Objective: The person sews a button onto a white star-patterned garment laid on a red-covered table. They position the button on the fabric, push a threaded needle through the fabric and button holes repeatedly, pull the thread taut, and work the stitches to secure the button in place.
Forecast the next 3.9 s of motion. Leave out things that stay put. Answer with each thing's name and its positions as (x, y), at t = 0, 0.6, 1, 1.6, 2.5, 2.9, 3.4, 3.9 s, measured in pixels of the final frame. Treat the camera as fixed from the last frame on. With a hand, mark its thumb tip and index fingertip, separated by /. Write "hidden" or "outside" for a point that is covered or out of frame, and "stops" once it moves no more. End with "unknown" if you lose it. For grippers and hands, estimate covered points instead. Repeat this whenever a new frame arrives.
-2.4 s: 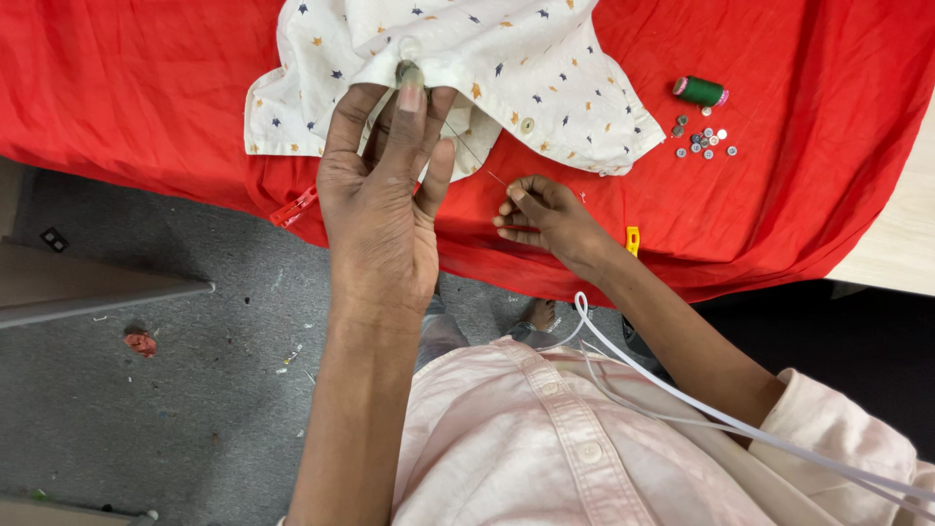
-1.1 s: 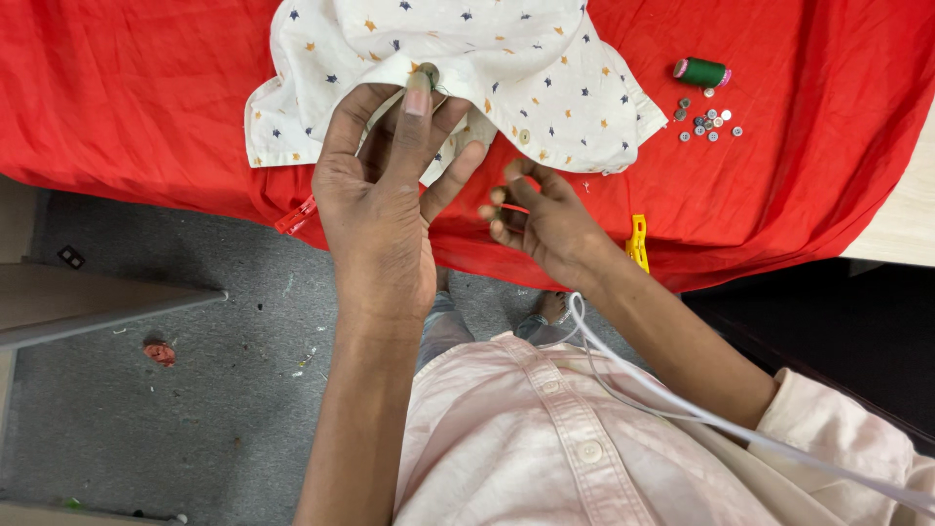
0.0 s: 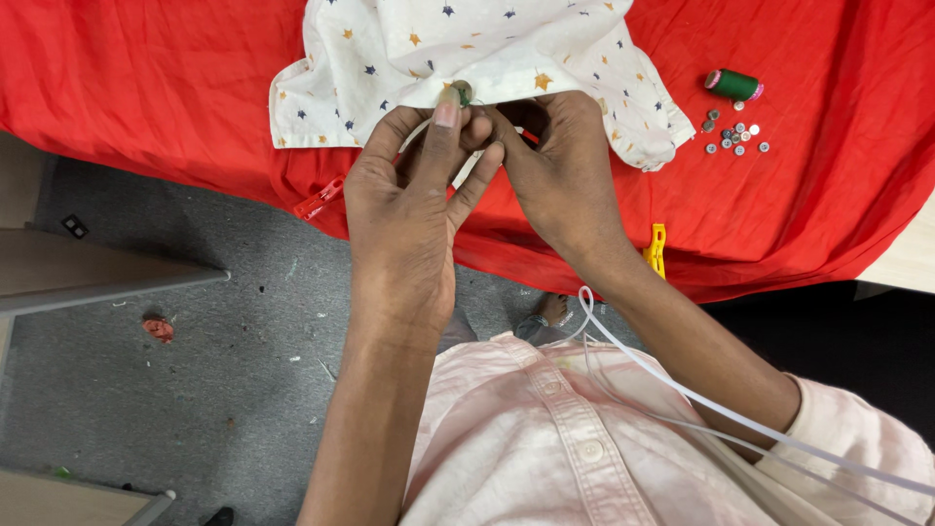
dark gray button: (459, 94) (465, 89) (470, 90) (469, 81) (470, 82) (467, 79) (470, 83) (477, 90)
left hand: (445, 104)/(465, 105) (454, 107)/(472, 111) (457, 109)/(476, 109) (454, 108)/(474, 99) (459, 107)/(475, 102) (456, 106)/(473, 97) (459, 107)/(475, 101) (466, 111)/(481, 106)
right hand: (484, 114)/(471, 99) (481, 110)/(474, 102) (487, 111)/(479, 106) (487, 110)/(481, 98) (488, 108)/(482, 90) (488, 107)/(485, 93) (490, 106)/(488, 84) (502, 101)/(497, 83)

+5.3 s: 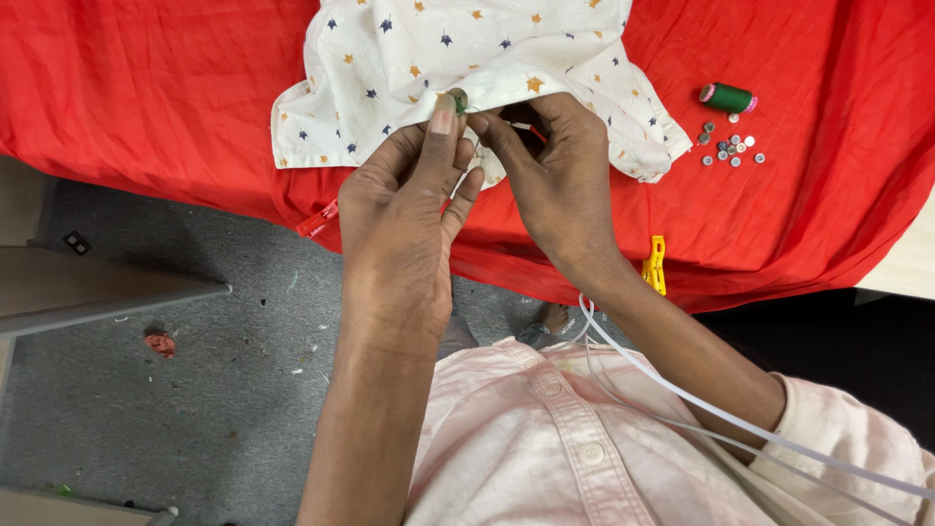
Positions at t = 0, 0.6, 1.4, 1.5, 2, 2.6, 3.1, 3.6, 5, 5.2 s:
sewing needle with green thread: (519, 127) hidden hidden hidden (532, 127) (531, 125) (531, 122) hidden (479, 103) (474, 106)
left hand: (443, 116)/(467, 122) (447, 111)/(467, 121) (445, 106)/(472, 122) (447, 105)/(474, 122) (442, 108)/(469, 127) (451, 110)/(475, 128) (448, 108)/(468, 126) (443, 110)/(464, 121) (461, 110)/(474, 112) (463, 123)/(470, 118)
right hand: (479, 121)/(476, 102) (485, 120)/(478, 108) (490, 115)/(481, 102) (489, 114)/(479, 101) (483, 111)/(480, 97) (494, 105)/(484, 89) (492, 112)/(483, 95) (483, 122)/(477, 106) (486, 115)/(496, 99) (485, 115)/(496, 105)

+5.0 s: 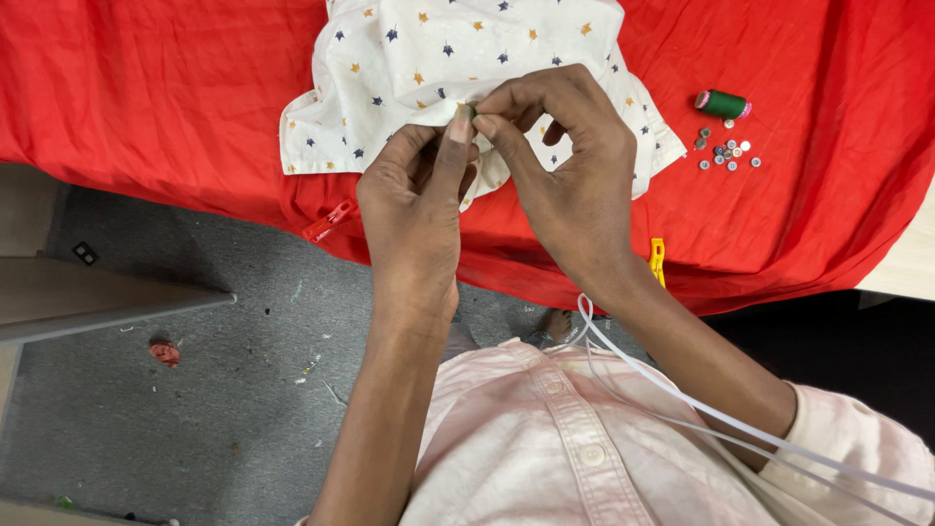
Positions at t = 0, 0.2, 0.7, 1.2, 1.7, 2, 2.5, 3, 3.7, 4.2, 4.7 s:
white star-patterned garment: (467, 70) (464, 72) (464, 79) (480, 83) (496, 89) (498, 89) (488, 88) stops
dark gray button: (469, 113) (458, 116) (432, 124) (388, 96) (426, 109) (426, 110) (414, 117) (425, 108) (435, 109) stops
sewing needle with green thread: (476, 111) (472, 114) (545, 74) (586, 167) (655, 216) (662, 236) (498, 169) (461, 157) (467, 155) (468, 153) (469, 146)
left hand: (459, 118)/(473, 120) (461, 130)/(469, 125) (427, 128)/(434, 138) (382, 100)/(386, 104) (420, 112)/(415, 117) (423, 116)/(418, 119) (402, 123)/(416, 132) (413, 140)/(412, 110) (416, 132)/(427, 128) (433, 142)/(426, 121) (437, 140)/(422, 122)
right hand: (484, 123)/(493, 106) (483, 122)/(494, 112) (592, 51)/(574, 72) (590, 126)/(577, 142) (659, 191)/(647, 199) (668, 202)/(642, 185) (514, 177)/(470, 141) (465, 182)/(429, 125) (482, 173)/(444, 124) (483, 166)/(449, 122) (492, 158)/(453, 118)

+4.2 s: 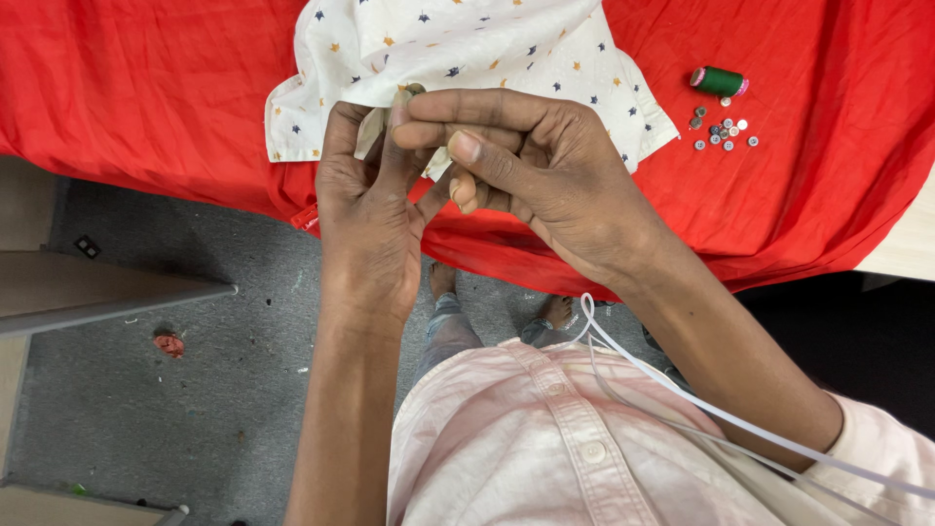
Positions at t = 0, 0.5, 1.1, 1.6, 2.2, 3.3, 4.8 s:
white star-patterned garment: (462, 58) (458, 59) (460, 56) (459, 51) (464, 56) (465, 64) (475, 38)
dark gray button: (413, 91) (414, 87) (430, 87) (444, 87) (436, 76) (440, 78) (452, 55)
sewing needle with green thread: (443, 131) (443, 124) (442, 112) (457, 93) hidden hidden hidden
left hand: (407, 121)/(401, 98) (410, 118)/(396, 100) (427, 113)/(425, 99) (431, 110)/(424, 89) (423, 96)/(422, 102) (424, 100)/(434, 105) (436, 75)/(447, 82)
right hand: (458, 144)/(422, 99) (466, 136)/(426, 94) (484, 119)/(443, 90) (461, 108)/(476, 100) (460, 148)/(442, 136) (484, 154)/(454, 142) (567, 111)/(537, 107)

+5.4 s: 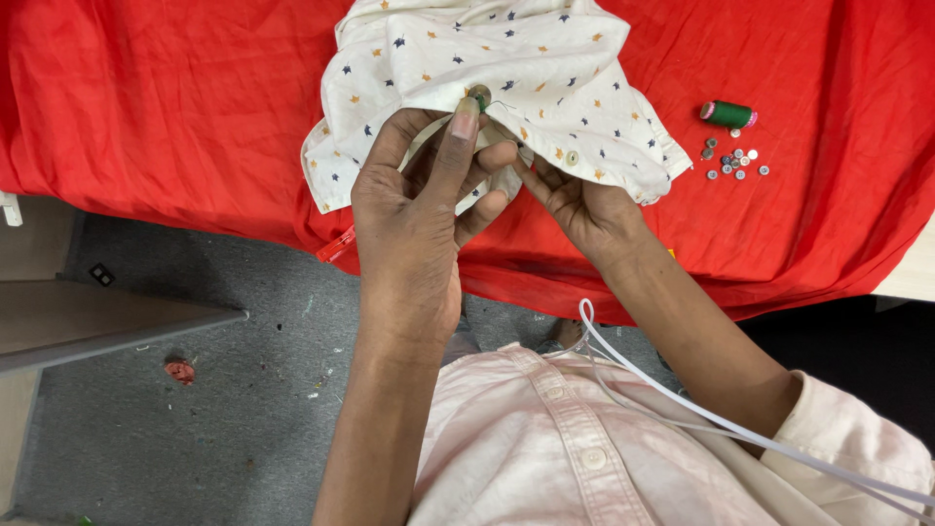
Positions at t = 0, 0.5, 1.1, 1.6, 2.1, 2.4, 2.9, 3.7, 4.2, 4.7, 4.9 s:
white star-patterned garment: (489, 80) (498, 80) (488, 107) (487, 120) (487, 124) (492, 123) (494, 121) (492, 112) (519, 107) stops
dark gray button: (478, 98) (485, 96) (460, 142) (460, 155) (460, 155) (471, 151) (478, 149) (494, 134) (510, 133) stops
left hand: (462, 113)/(476, 110) (471, 106)/(482, 119) (449, 150)/(460, 153) (461, 165)/(462, 168) (468, 163)/(460, 162) (476, 164)/(468, 156) (486, 160)/(475, 146) (468, 152)/(467, 171) (492, 157)/(497, 123) (497, 154)/(493, 135) (506, 155)/(499, 135)
right hand: (577, 132)/(556, 127) (499, 169)/(484, 148) (490, 199)/(476, 186) (501, 188)/(495, 187) (480, 185)/(469, 187) (490, 179)/(487, 149) (498, 159)/(489, 148) (493, 157)/(490, 141) (508, 159)/(507, 144) stops

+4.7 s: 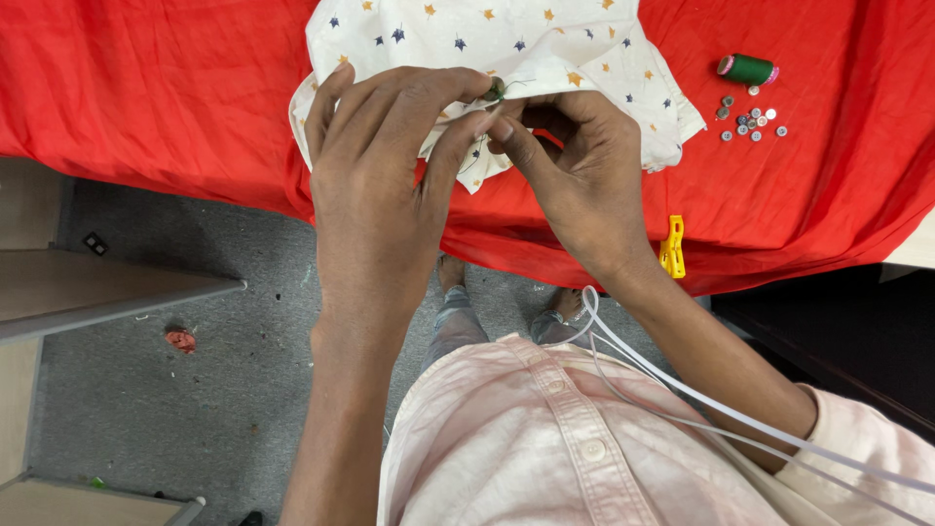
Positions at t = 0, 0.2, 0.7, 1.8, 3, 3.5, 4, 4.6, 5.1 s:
white star-patterned garment: (500, 56) (499, 56) (491, 60) (481, 68) (487, 69) (481, 72) (461, 84) (458, 81) (466, 71)
dark gray button: (494, 89) (493, 93) (493, 103) (492, 109) (505, 114) (516, 120) (496, 137) (458, 123) (429, 78)
sewing needle with green thread: hidden hidden hidden hidden (517, 111) (530, 107) (638, 53) (870, 45) (540, 178)
left hand: (481, 116)/(476, 94) (491, 117)/(482, 93) (489, 117)/(479, 101) (485, 128)/(474, 93) (497, 129)/(490, 105) (509, 132)/(505, 110) (486, 151)/(485, 139) (454, 132)/(446, 122) (432, 91)/(417, 69)
right hand: (497, 130)/(500, 108) (495, 131)/(498, 107) (503, 138)/(503, 115) (501, 132)/(500, 113) (526, 127)/(543, 109) (540, 99)/(552, 107) (650, 51)/(643, 66) (902, 49)/(864, 61) (528, 184)/(508, 191)

